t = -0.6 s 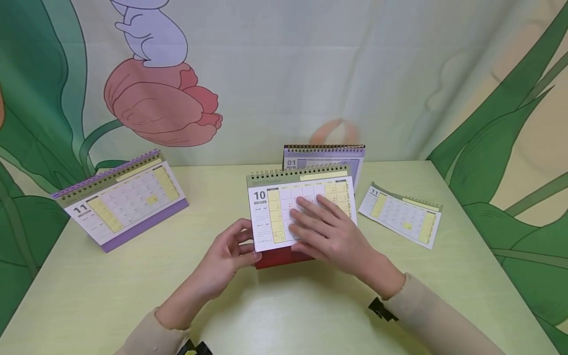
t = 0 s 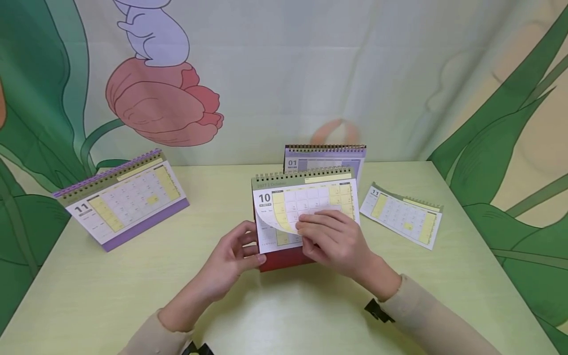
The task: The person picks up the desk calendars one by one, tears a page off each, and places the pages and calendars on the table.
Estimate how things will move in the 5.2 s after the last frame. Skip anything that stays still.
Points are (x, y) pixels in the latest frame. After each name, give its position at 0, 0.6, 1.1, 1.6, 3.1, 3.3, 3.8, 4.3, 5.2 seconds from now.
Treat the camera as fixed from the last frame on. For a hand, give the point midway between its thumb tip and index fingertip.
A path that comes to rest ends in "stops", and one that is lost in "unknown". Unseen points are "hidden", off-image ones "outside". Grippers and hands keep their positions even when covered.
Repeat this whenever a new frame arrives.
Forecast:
red-based desk calendar: (304, 220) (305, 219) (301, 211) (302, 210) (289, 214) (287, 214) (281, 215) (276, 214) (274, 219)
October calendar page: (306, 207) (308, 203) (305, 194) (313, 192) (359, 174) (357, 174) (352, 181) (371, 177) (381, 179)
left hand: (262, 238) (265, 236) (262, 230) (257, 227) (245, 229) (243, 230) (237, 229) (233, 228) (225, 231)
right hand: (293, 225) (291, 222) (298, 217) (315, 209) (366, 168) (364, 165) (362, 168) (381, 167) (390, 167)

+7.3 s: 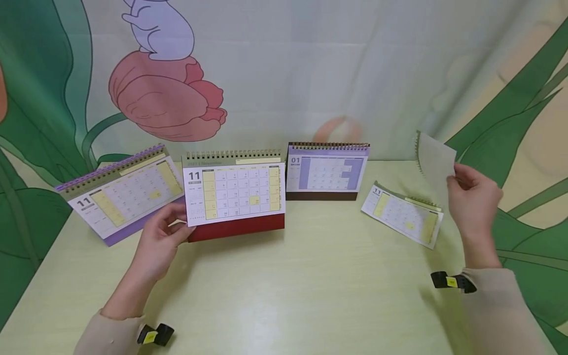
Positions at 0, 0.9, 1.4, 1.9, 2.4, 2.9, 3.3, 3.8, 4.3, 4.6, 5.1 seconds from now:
red-based desk calendar: (235, 195) (228, 191) (223, 184) (225, 179) (227, 174) (229, 171) (229, 170) (233, 171) stops
October calendar page: (436, 166) (439, 179) (429, 191) (413, 206) (406, 211) (406, 211) (409, 208) stops
left hand: (200, 213) (197, 212) (196, 209) (198, 204) (201, 199) (203, 194) stops
right hand: (426, 170) (398, 181) (385, 190) (371, 202) (365, 212) (364, 212) (365, 210) (369, 209) (363, 205) (357, 203) (355, 203)

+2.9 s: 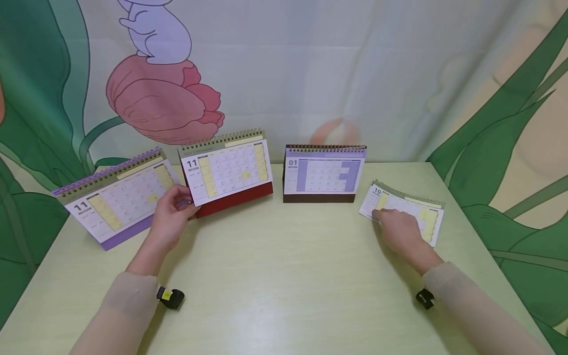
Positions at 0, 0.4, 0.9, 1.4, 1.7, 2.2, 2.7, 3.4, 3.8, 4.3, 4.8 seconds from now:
left hand: (201, 197) (203, 196) (205, 196) (204, 196) (204, 195) (202, 194) (204, 195) (189, 206) (168, 216) (108, 205) (118, 211)
right hand: (362, 214) (363, 211) (367, 211) (361, 206) (355, 205) stops

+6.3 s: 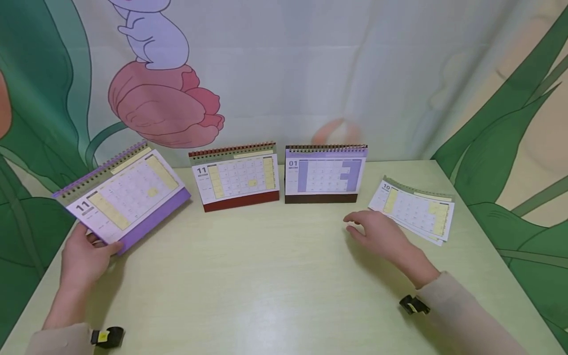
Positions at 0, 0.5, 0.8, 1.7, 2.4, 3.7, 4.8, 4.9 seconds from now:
purple-based desk calendar: (125, 198) (122, 199) (120, 200) (122, 218) (177, 222) (255, 215) (281, 210) (283, 210)
November/December calendar page: (124, 195) (121, 196) (119, 197) (120, 212) (176, 216) (254, 208) (281, 203) (283, 203)
left hand: (127, 225) (123, 225) (123, 227) (110, 244) (151, 239) (221, 230) (244, 226) (244, 227)
right hand: (333, 220) (317, 224) (313, 226) (312, 227) (301, 226) (279, 227) (271, 225) (271, 224)

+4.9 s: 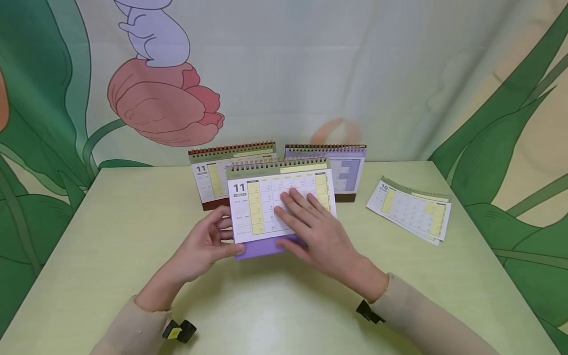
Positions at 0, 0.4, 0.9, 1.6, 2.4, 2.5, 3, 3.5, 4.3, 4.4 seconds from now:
November/December calendar page: (282, 202) (284, 201) (285, 200) (286, 197) (292, 195) (292, 194) (290, 190) (290, 187) (295, 188) (295, 189)
right hand: (271, 222) (272, 220) (273, 219) (276, 216) (277, 214) (275, 215) (273, 215) (283, 214) (293, 209) (292, 212)

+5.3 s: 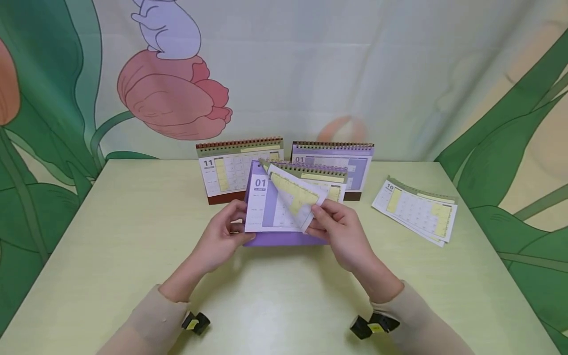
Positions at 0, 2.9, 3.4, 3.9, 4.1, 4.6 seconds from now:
purple-based desk calendar: (291, 207) (267, 213) (226, 205) (221, 198) (218, 197) (209, 196)
November/December calendar page: (297, 194) hidden hidden (424, 170) (426, 172) (431, 172)
left hand: (252, 219) (219, 220) (192, 217) (185, 216) (183, 216) (177, 216)

